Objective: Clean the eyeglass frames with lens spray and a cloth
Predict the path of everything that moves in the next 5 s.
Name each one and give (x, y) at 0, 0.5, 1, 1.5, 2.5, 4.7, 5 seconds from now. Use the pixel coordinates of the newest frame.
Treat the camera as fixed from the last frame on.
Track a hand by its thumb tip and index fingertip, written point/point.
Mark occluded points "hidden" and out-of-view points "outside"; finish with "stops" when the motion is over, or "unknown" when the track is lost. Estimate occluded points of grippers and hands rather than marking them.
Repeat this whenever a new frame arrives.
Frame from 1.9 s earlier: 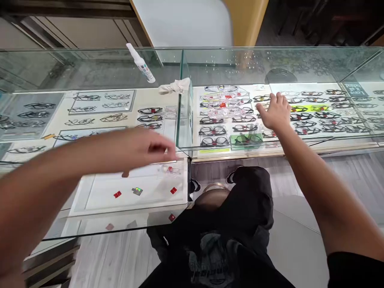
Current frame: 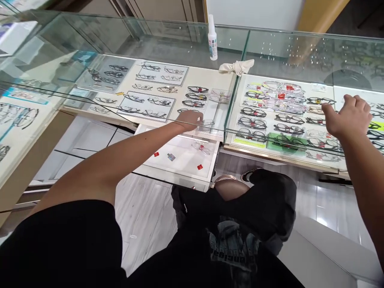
clear eyeglass frames: (206, 123) (220, 103) (220, 104) (217, 105) stops
clear eyeglass frames with red tag: (287, 87) (287, 87) (287, 87) (287, 87) (292, 83) (215, 118) (216, 112)
left hand: (204, 126)/(202, 124) (217, 106)/(217, 105) (217, 105)/(217, 103) (209, 168)/(205, 165) (279, 89)/(276, 82) (212, 127)/(211, 123) (216, 169)/(213, 168)

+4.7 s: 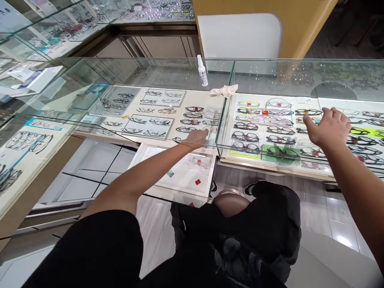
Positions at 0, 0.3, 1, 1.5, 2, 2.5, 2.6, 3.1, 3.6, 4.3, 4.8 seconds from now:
clear eyeglass frames with red tag: (265, 113) (265, 113) (266, 111) (253, 112) (200, 165) (207, 139) (210, 137) (212, 132) (212, 133) hidden hidden
clear pinkish eyeglass frames: hidden hidden hidden hidden hidden hidden hidden hidden hidden (284, 119) (276, 119)
left hand: (207, 143)/(207, 138) (209, 184)/(207, 183) (267, 110)/(265, 109) (253, 114)/(246, 112) (194, 169)/(191, 170) (201, 141)/(201, 141) (205, 139)/(205, 139) (212, 140)/(210, 138) (209, 142)/(208, 139) (277, 117)/(268, 120) (265, 119)/(264, 121)

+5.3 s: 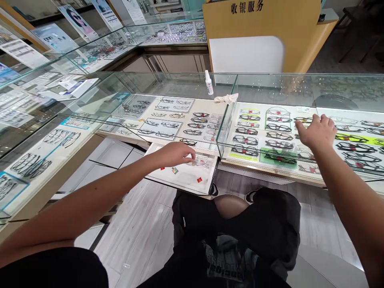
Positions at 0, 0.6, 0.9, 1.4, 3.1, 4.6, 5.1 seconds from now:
thick black eyeglass frames: (188, 142) (188, 142) (188, 142) (188, 142) (230, 128) (204, 130) (204, 130)
clear pinkish eyeglass frames: (202, 160) (212, 144) (214, 142) (212, 141) hidden (210, 141) (210, 141)
left hand: (193, 159)/(192, 161) (208, 147)/(206, 147) (212, 143)/(208, 145) (207, 143)/(208, 141) (230, 126)/(226, 126) (188, 140)/(189, 136) (194, 132)/(193, 132)

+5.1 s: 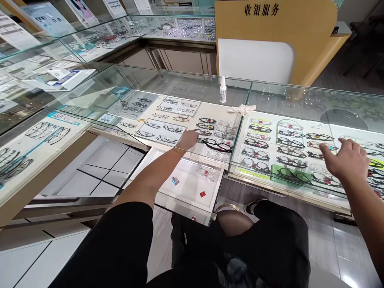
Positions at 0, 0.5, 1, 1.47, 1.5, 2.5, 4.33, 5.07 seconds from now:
cream cleaning cloth: (242, 110) (242, 110) (237, 111) (306, 141) (310, 145) (330, 164) stops
thin black eyeglass frames: (200, 134) (204, 148) (212, 185) (228, 129) (228, 129) (223, 129) stops
dark eyeglass frames with orange tag: (205, 126) (205, 126) (205, 126) (205, 126) (205, 126) (205, 126) (189, 164) (227, 119)
dark eyeglass frames with yellow tag: (205, 126) (205, 126) (205, 126) (205, 126) (205, 126) (205, 126) (194, 160) (232, 111)
right hand: (324, 142)/(341, 138) (321, 140)/(338, 136) (239, 112)/(240, 107) (314, 136)/(312, 134) (319, 140)/(316, 138) (264, 165)/(267, 148) stops

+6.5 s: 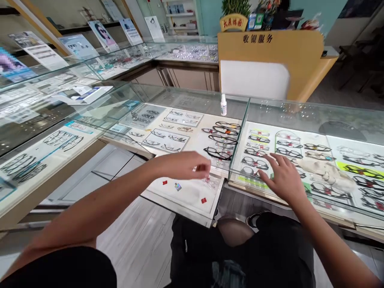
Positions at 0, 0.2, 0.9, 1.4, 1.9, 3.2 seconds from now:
black eyeglass frames with red tag: (209, 131) (209, 131) (210, 144) (211, 152) (204, 187) (233, 118)
left hand: (208, 171)/(205, 175) (194, 183)/(190, 187) unknown

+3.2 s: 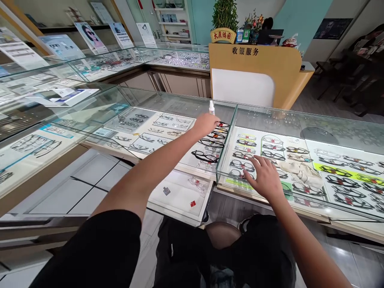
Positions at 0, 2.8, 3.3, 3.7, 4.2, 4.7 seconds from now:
hinged glass cabinet door: hidden (158, 146) (146, 142) (134, 149) (132, 153) (113, 145)
left hand: (218, 123)/(219, 124) (166, 154)/(161, 162) (165, 150)/(160, 162) (161, 154)/(163, 162) (161, 157)/(167, 162) (179, 162)/(178, 165)

